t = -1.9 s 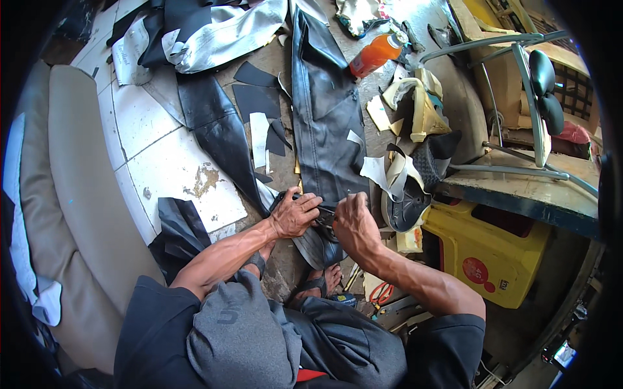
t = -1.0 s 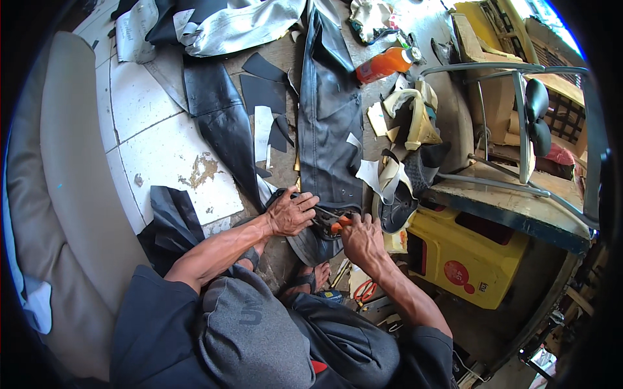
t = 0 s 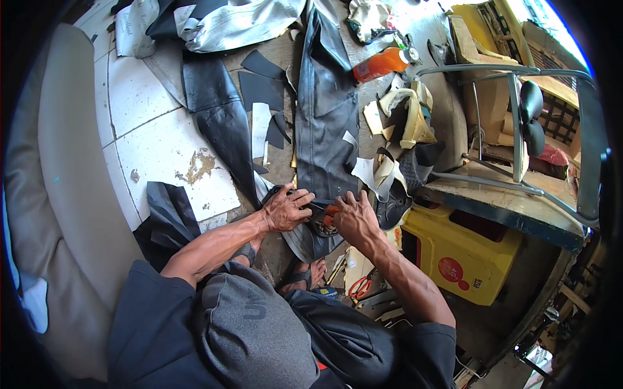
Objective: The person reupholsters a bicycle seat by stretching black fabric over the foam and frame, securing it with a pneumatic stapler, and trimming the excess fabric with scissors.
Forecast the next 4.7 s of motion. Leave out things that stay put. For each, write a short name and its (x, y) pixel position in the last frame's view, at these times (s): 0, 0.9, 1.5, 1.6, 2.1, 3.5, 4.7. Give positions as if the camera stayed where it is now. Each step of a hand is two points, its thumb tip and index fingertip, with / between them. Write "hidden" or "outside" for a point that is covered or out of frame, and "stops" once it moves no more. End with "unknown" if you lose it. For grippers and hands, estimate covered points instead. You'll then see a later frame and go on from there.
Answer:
orange-handled pliers: (332, 210) (326, 231) (323, 230) (322, 229) (321, 227) hidden (316, 224)
left hand: (305, 221)/(307, 213) (308, 223)/(307, 208) (299, 221)/(309, 206) (300, 219)/(307, 204) (301, 222)/(307, 208) (315, 244)/(341, 227) (297, 210)/(303, 201)
right hand: (335, 220)/(336, 218) (326, 250)/(330, 238) (322, 248)/(327, 239) (322, 246)/(328, 238) (322, 241)/(326, 237) (322, 236)/(329, 235) (320, 236)/(323, 236)

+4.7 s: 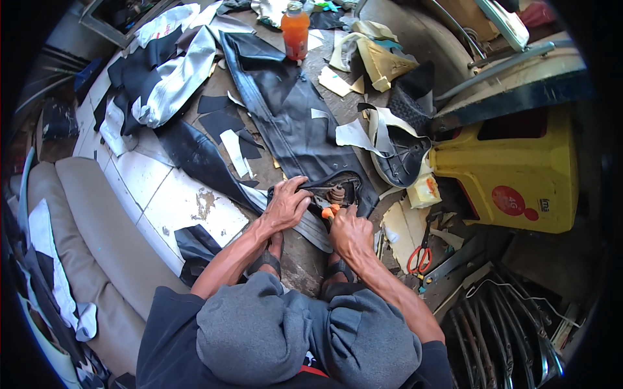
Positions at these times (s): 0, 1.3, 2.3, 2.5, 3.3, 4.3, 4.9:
black bicycle seat with springs: (315, 194) (317, 198) (323, 195) (322, 191) (320, 192) (319, 211) (322, 209)
orange-handled pliers: (330, 211) (330, 192) (335, 205) (333, 205) (343, 218) (377, 248) (377, 248)
small white glue bottle: (391, 234) hidden hidden hidden hidden (396, 245) (340, 233)
left hand: (307, 205)/(310, 194) (319, 201)/(318, 198) (322, 213)/(319, 197) (322, 208)/(319, 193) (316, 206)/(316, 201) (305, 222)/(311, 218) (310, 221)/(313, 219)
right hand: (339, 221)/(344, 219) (341, 197)/(352, 193) (345, 212)/(356, 215) (345, 219)/(351, 217) (353, 233)/(354, 224) (391, 245)/(397, 240) (339, 239)/(344, 228)

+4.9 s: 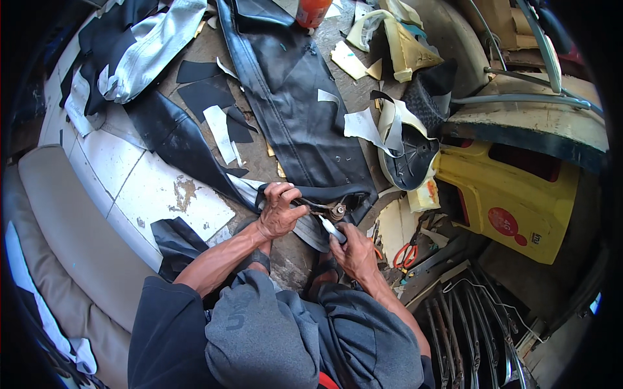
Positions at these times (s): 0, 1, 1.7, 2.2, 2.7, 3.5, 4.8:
orange-handled pliers: (375, 251) (375, 251) (370, 245) (367, 242) (357, 241) (336, 205) (336, 216)
small white glue bottle: (332, 230) (318, 211) (345, 229) hidden hidden hidden hidden
left hand: (299, 214)/(303, 212) (302, 215)/(303, 211) (302, 215)/(303, 212) (302, 212)/(303, 209) (307, 210)/(305, 206) (310, 206)/(311, 201) (308, 214)/(308, 206)
right hand: (332, 239)/(338, 227) (319, 225)/(322, 219) (348, 237)/(353, 227) (368, 259)/(383, 239) (369, 259)/(373, 245) (342, 218)/(353, 204) (338, 232)/(345, 228)

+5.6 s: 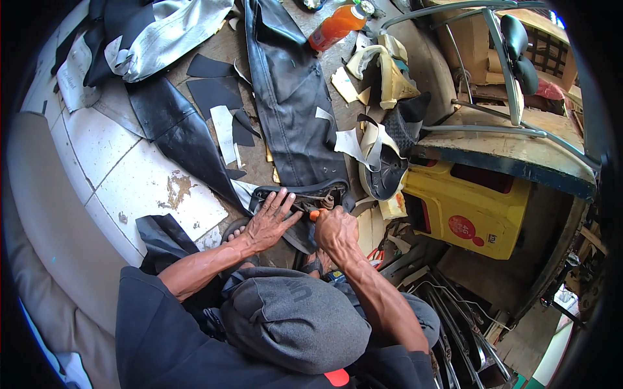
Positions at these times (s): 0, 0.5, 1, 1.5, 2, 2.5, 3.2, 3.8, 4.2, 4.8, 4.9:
orange-handled pliers: (317, 214) (308, 205) (308, 204) (310, 205) (325, 246) (306, 242) stops
left hand: (284, 223)/(299, 213) (291, 232)/(306, 213) (289, 229)/(302, 210) (288, 229)/(303, 209) (284, 230)/(300, 209) (285, 231)/(301, 211) (285, 234)/(300, 213) (294, 213)/(302, 204) (292, 212)/(300, 197) stops
right hand: (321, 221)/(325, 219) (315, 200)/(322, 202) (314, 199)/(320, 202) (319, 205)/(327, 200) (320, 262)/(320, 261) (300, 253)/(293, 250) (299, 248)/(300, 247) (294, 243)/(292, 245) (296, 248)/(294, 249) (302, 253)/(292, 247) (301, 253)/(291, 246)

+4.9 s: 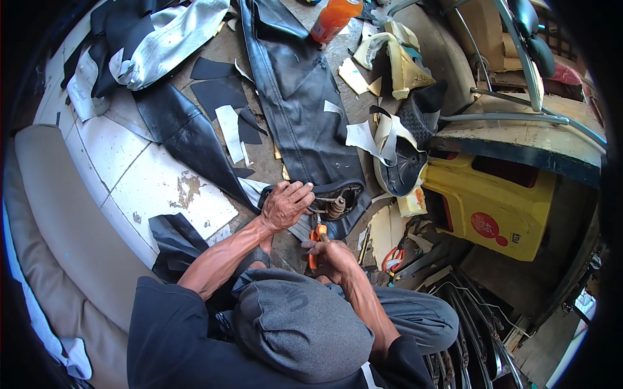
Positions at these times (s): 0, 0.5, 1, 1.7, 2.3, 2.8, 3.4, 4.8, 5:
black bicycle seat with springs: (315, 199) (315, 201) (315, 199) (314, 198) (318, 191) (313, 187) (313, 184) (345, 172) (353, 169)
orange-handled pliers: (317, 236) (318, 234) (316, 233) (321, 247) (301, 257) (301, 257) (300, 252) (302, 258) (302, 258)
left hand: (303, 209)/(312, 195) (302, 211)/(310, 196) (304, 211)/(311, 194) (304, 209)/(312, 191) (308, 203)/(314, 188) (302, 200)/(308, 183) (307, 200)/(312, 190) (342, 172)/(327, 169) (355, 174)/(334, 173)
right hand: (313, 252)/(304, 245) (305, 246)/(303, 248) (306, 240)/(303, 247) (312, 255)/(316, 252) (322, 240)/(331, 225) (306, 213)/(314, 188) (307, 259)/(311, 246) (367, 168)/(338, 163) (386, 166)/(342, 160)

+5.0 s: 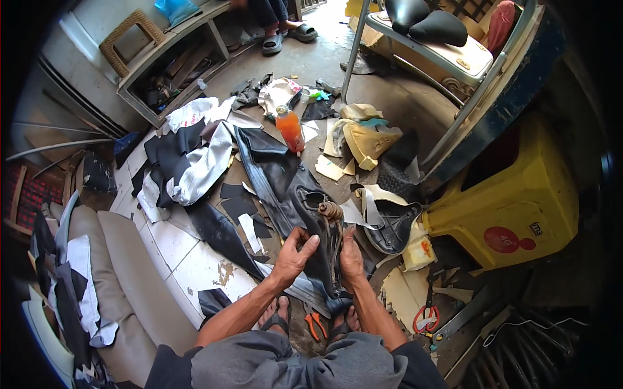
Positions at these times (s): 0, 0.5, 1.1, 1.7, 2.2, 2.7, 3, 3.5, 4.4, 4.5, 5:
black bicycle seat with springs: (326, 236) (317, 248) (309, 245) (302, 245) (309, 248) (308, 253) (313, 255) (296, 255) (306, 248) stops
left hand: (319, 238)/(312, 243) (302, 236)/(313, 231) (308, 242)/(302, 228) (300, 241)/(297, 228) (298, 238)/(305, 234) (284, 231)/(318, 236) (287, 231)/(321, 237) (277, 233)/(307, 244) (285, 240)/(311, 240) (285, 240)/(304, 237) (276, 238)/(317, 244)
right hand: (354, 226)/(324, 234) (343, 240)/(321, 242) (322, 279)/(318, 257) (321, 279)/(319, 266) (361, 268)/(362, 269) (361, 273)/(359, 274) (363, 276)/(360, 279) (320, 319)/(334, 307) (319, 317)/(324, 319) (320, 316)/(325, 320) (325, 315)/(325, 317)

